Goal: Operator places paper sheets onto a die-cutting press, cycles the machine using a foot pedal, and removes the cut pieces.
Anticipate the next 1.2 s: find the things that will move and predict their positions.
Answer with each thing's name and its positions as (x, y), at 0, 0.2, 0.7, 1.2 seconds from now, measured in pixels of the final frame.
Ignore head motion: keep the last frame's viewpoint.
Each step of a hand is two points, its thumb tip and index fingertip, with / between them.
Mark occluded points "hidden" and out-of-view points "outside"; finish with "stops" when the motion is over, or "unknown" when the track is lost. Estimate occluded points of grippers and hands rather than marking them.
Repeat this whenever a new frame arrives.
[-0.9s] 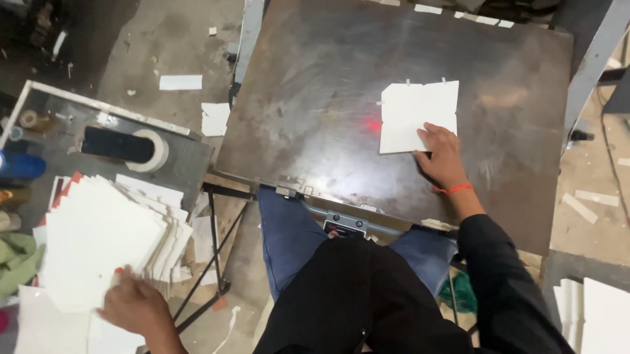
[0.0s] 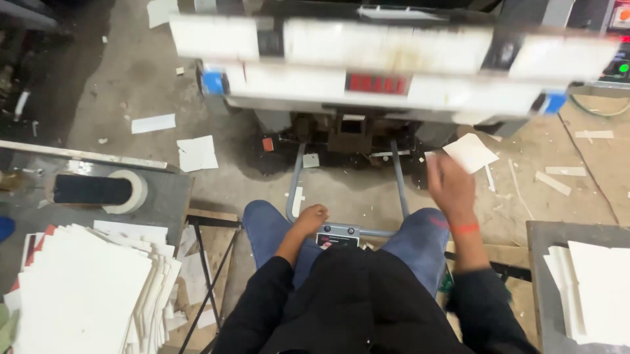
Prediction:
left hand: (329, 215)/(327, 213) (331, 216)/(331, 218) (335, 227)/(330, 230) (335, 224)/(331, 224)
right hand: (432, 165)/(437, 171) (498, 231)/(495, 222) (560, 281)/(596, 298) unknown

